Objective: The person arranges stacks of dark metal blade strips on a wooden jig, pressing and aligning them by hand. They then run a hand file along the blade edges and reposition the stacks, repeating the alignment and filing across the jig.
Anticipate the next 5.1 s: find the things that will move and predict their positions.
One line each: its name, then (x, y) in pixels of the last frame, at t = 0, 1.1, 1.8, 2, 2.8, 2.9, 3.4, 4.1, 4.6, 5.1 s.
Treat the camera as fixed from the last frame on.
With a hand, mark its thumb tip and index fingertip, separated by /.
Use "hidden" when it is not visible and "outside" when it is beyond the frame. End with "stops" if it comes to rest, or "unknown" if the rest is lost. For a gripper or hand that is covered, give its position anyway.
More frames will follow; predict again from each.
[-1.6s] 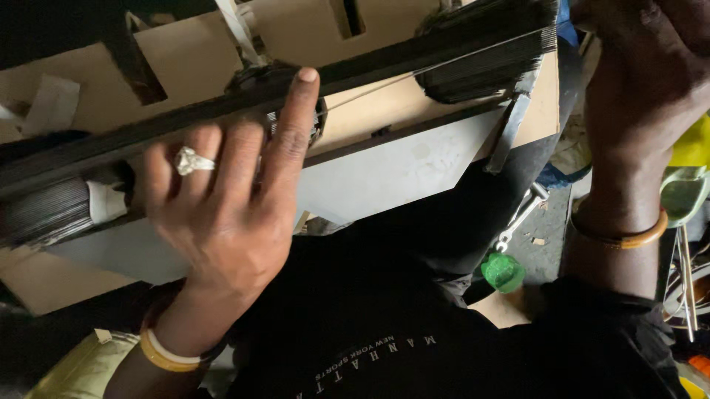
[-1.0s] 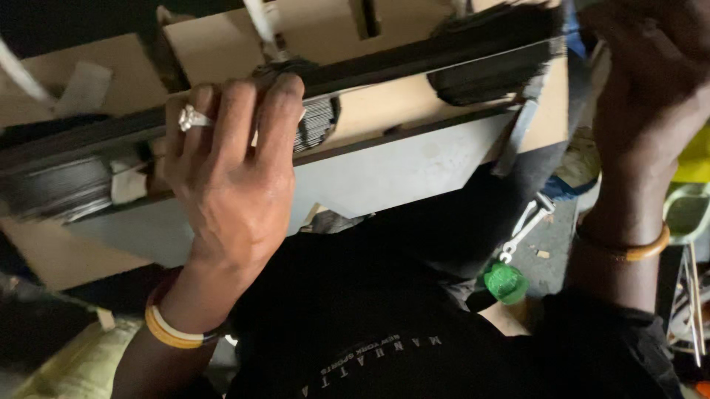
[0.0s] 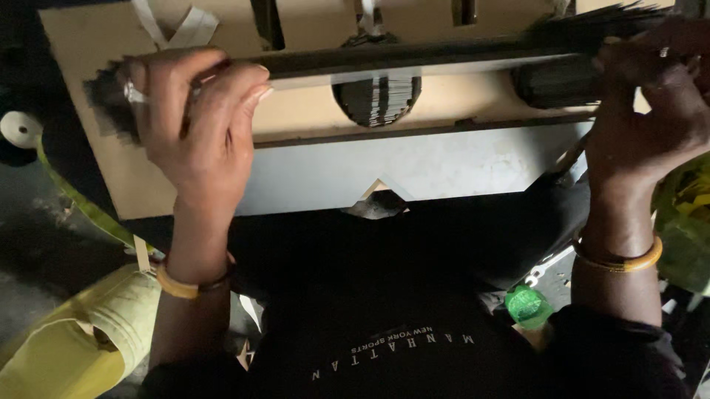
notched grey metal strip: (377, 163) (377, 163) (376, 162) (379, 160) (363, 146) (342, 123) (350, 78) (309, 83) (336, 78) (350, 77)
left hand: (276, 80)/(262, 70) (232, 97)/(237, 109) (367, 193)/(345, 133) (367, 196)/(347, 136) (170, 143)/(163, 132) (112, 125)/(95, 125) (72, 99)/(46, 101) (120, 122)/(112, 103) (254, 76)/(241, 77) (254, 79)/(238, 78)
right hand: (615, 74)/(607, 69) (580, 69)/(571, 75) (410, 192)/(415, 134) (402, 189)/(418, 139) (485, 161)/(487, 157) (490, 150)/(490, 143) (456, 91)/(458, 95) (450, 91)/(464, 67) (443, 89)/(461, 63) (428, 84)/(442, 57)

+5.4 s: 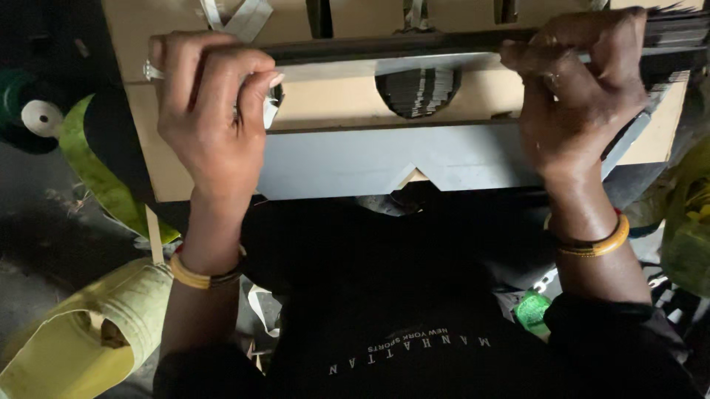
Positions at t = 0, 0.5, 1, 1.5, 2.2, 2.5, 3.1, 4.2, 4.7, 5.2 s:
notched grey metal strip: (417, 152) (417, 152) (417, 152) (417, 152) (413, 148) (412, 147) (424, 124) (429, 81) (425, 71) (424, 68)
left hand: (281, 62)/(266, 65) (299, 70)/(292, 82) (276, 74)/(286, 92) (399, 185)/(376, 112) (397, 196)/(378, 125) (396, 186)/(380, 128) (399, 115)/(447, 104) (424, 66)/(494, 38) (410, 54)/(422, 44) (402, 63)/(399, 45)
right hand: (517, 70)/(515, 60) (531, 71)/(530, 72) (525, 72)/(522, 75) (435, 189)/(462, 126) (436, 186)/(451, 130) (436, 180)/(465, 124) outside/(703, 83) outside (703, 68)/(706, 37) (687, 77)/(687, 56)

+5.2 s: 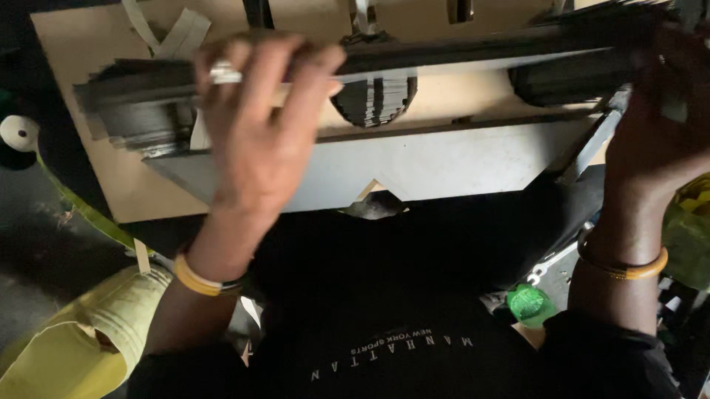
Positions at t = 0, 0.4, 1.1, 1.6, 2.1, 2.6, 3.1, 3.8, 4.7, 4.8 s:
notched grey metal strip: (374, 163) (374, 163) (374, 163) (374, 163) (374, 159) (375, 155) (307, 85) (303, 85) (320, 79) (322, 75)
left hand: (339, 73)/(327, 57) (257, 83)/(255, 88) (237, 95)/(235, 108) (335, 166)/(317, 116) (358, 197)/(336, 136) (287, 176)/(294, 157) (56, 100)/(27, 103) (44, 106)/(27, 107) (284, 102)/(265, 58) (296, 76)/(291, 54)
right hand: (654, 70)/(651, 49) (611, 53)/(602, 58) (597, 57)/(586, 63) (479, 134)/(486, 103) (401, 185)/(422, 134) (442, 172)/(460, 163) (448, 118)/(448, 117) (422, 93)/(424, 86) (445, 80)/(453, 60) (447, 77)/(455, 60)

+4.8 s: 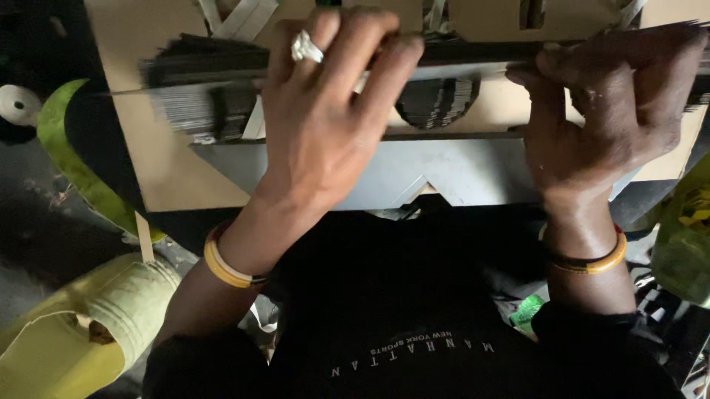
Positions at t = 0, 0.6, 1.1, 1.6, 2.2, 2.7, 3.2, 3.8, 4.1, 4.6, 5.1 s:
notched grey metal strip: (413, 73) (433, 72) (433, 76) (433, 76) (456, 80) (454, 79) (446, 87) (448, 81) (448, 82) (451, 74) (452, 69)
hand file with tape-wrapped handle: (655, 179) (655, 179) hidden hidden (645, 153) (637, 145) (628, 136) (666, 102) (635, 113) (610, 127) (669, 121)
left hand: (384, 72)/(395, 49) (394, 66)/(384, 70) (267, 76)/(247, 90) (388, 80)/(382, 53) (434, 71)/(416, 72) (416, 69)/(405, 73) (406, 80)/(406, 73) (412, 67)/(409, 68) (422, 62)/(409, 68) (432, 61)/(421, 61) (420, 74)/(418, 50)
right hand: (530, 85)/(550, 69) (504, 85)/(526, 67) (565, 64)/(574, 82) (561, 95)/(582, 79) (696, 153)/(672, 133) (672, 166)/outside (628, 149)/(589, 131) (566, 104)/(636, 74) (549, 108)/(591, 89) (548, 117)/(582, 100) unknown

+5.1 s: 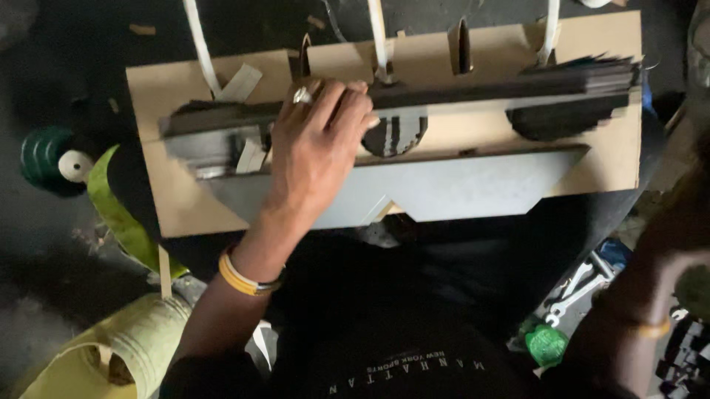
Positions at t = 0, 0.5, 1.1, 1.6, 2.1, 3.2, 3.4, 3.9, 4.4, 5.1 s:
notched grey metal strip: (390, 185) (390, 185) (390, 185) (390, 185) (390, 185) (374, 192) (389, 162) (403, 131) (410, 125) (427, 120)
hand file with tape-wrapped handle: (585, 138) (645, 126) stops
left hand: (367, 115)/(360, 98) (255, 128)/(245, 124) (263, 122)/(263, 128) (253, 125)/(262, 137) (368, 197)/(344, 144) (348, 204)/(366, 190) (382, 160)/(409, 146) (395, 126)/(434, 111) (405, 120)/(448, 104) (428, 112)/(476, 95)

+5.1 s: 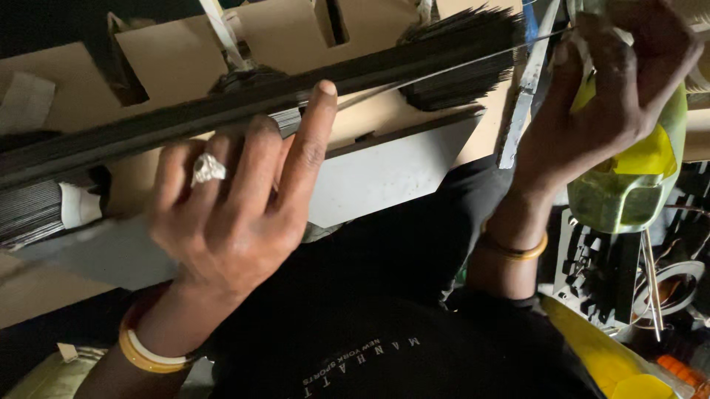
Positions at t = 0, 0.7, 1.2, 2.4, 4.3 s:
notched grey metal strip: (291, 117) (267, 105) (273, 106) (269, 104) (256, 104)
left hand: (279, 116)/(326, 90) (203, 99)/(215, 116) (229, 107)/(225, 115) (207, 117)/(201, 111) (185, 97)/(166, 108)
right hand: (567, 48)/(593, 27) (540, 52)/(531, 41) (526, 56)/(519, 50) (502, 72)/(515, 41) (606, 139)/(641, 125)

